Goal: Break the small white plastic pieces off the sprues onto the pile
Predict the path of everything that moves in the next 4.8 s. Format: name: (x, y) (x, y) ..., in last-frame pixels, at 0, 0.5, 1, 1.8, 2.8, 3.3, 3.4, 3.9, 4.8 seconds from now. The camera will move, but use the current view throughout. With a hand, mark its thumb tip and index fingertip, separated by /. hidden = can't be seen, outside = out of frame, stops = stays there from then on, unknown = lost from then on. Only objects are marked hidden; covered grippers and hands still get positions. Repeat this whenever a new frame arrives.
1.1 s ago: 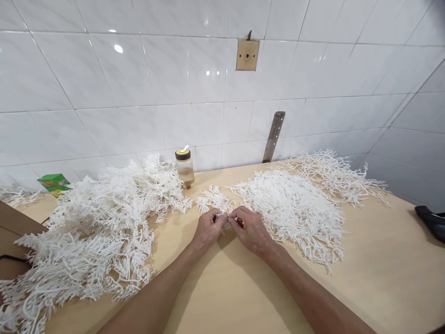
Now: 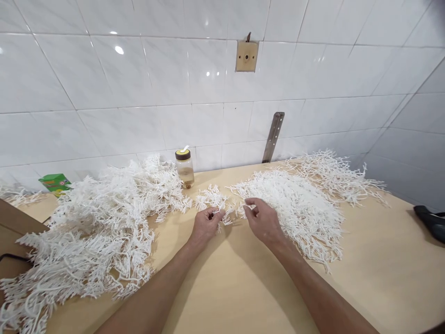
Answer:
left hand: (225, 210)/(221, 221) (226, 212)/(223, 221) (226, 215)/(222, 220) (226, 222)/(220, 226) (227, 219)/(221, 226) (227, 221)/(221, 228) (226, 221)/(220, 227) (223, 218)/(220, 224) (224, 217)/(218, 223)
right hand: (246, 207)/(244, 205) (229, 215)/(230, 222) (230, 213)/(231, 218) (233, 218)/(231, 223) (233, 222)/(231, 227) (233, 224)/(234, 230) (234, 225)/(234, 230) (234, 220)/(236, 225) (232, 221)/(229, 226)

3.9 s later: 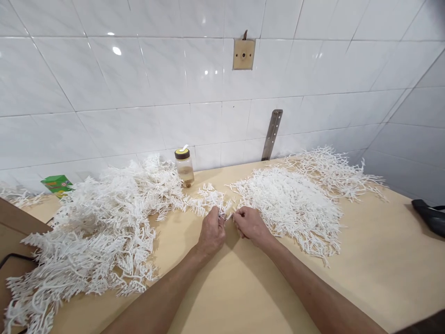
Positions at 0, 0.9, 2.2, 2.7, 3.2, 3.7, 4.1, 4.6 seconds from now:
small white plastic sprue: (225, 217) (222, 215) (235, 221) (231, 223) (230, 223) (226, 220) (224, 225) (227, 220)
left hand: (224, 216)/(220, 221) (224, 214)/(219, 221) (234, 217)/(229, 219) (232, 215)/(231, 220) (231, 213)/(228, 218) (228, 206)/(228, 222) (231, 213)/(225, 220) (229, 210)/(223, 215)
right hand: (234, 217)/(236, 222) (232, 218)/(230, 224) (235, 209)/(237, 216) (237, 210)/(235, 211) (233, 215)/(231, 218) (231, 214)/(233, 219) (229, 220)/(229, 222) (233, 215)/(233, 219)

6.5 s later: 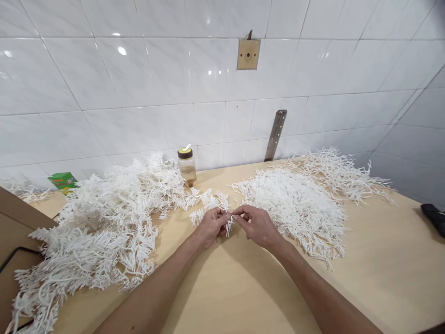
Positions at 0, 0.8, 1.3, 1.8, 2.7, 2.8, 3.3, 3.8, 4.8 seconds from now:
right hand: (235, 216)/(232, 217) (237, 214)/(234, 219) (236, 215)/(233, 218) (240, 212)/(238, 213) (248, 213)/(248, 217) (257, 209)/(257, 212) (236, 213)/(235, 215) (232, 218)/(238, 225) (231, 219)/(239, 226)

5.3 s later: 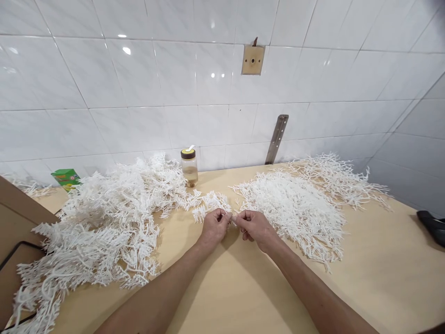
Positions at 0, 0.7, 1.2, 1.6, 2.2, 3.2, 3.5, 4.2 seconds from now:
right hand: (232, 219)/(240, 226) (233, 216)/(233, 219) (236, 216)/(234, 218) (234, 220)/(236, 224) (236, 221)/(237, 225) (236, 218)/(239, 223) stops

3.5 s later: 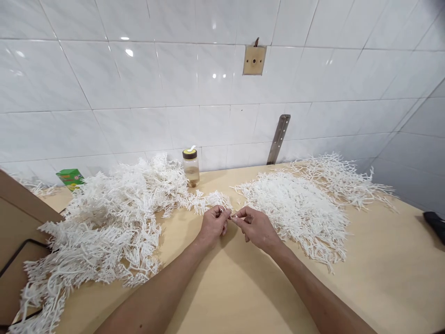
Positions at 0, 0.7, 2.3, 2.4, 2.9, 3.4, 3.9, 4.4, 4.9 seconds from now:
branched white plastic sprue cluster: (212, 200) (212, 200) (230, 204) (226, 206) (220, 207) (212, 202) (204, 199) (197, 198) (198, 197)
left hand: (232, 209)/(227, 218) (233, 210)/(228, 218) (241, 219)/(240, 221) unknown
right hand: (235, 218)/(237, 221) (236, 220)/(239, 221) (244, 206)/(241, 209) (240, 210)/(237, 208) (239, 213)/(237, 203) (230, 204)/(227, 207) (235, 198)/(230, 198) (228, 197)/(223, 196) (212, 198)/(211, 201)

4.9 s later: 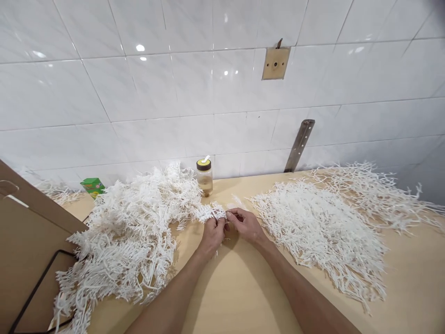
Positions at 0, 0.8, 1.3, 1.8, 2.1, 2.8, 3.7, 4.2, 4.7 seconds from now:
branched white plastic sprue cluster: (213, 213) (223, 211) stops
left hand: (227, 217)/(227, 230) (237, 221)/(234, 227) (232, 217)/(226, 221) (229, 217)/(224, 221) (227, 214)/(224, 222) stops
right hand: (228, 214)/(226, 216) (236, 214)/(235, 211) (233, 217)/(233, 217) (232, 214)/(234, 220) (229, 222)/(233, 224) (227, 226)/(230, 229) (229, 218)/(234, 224) stops

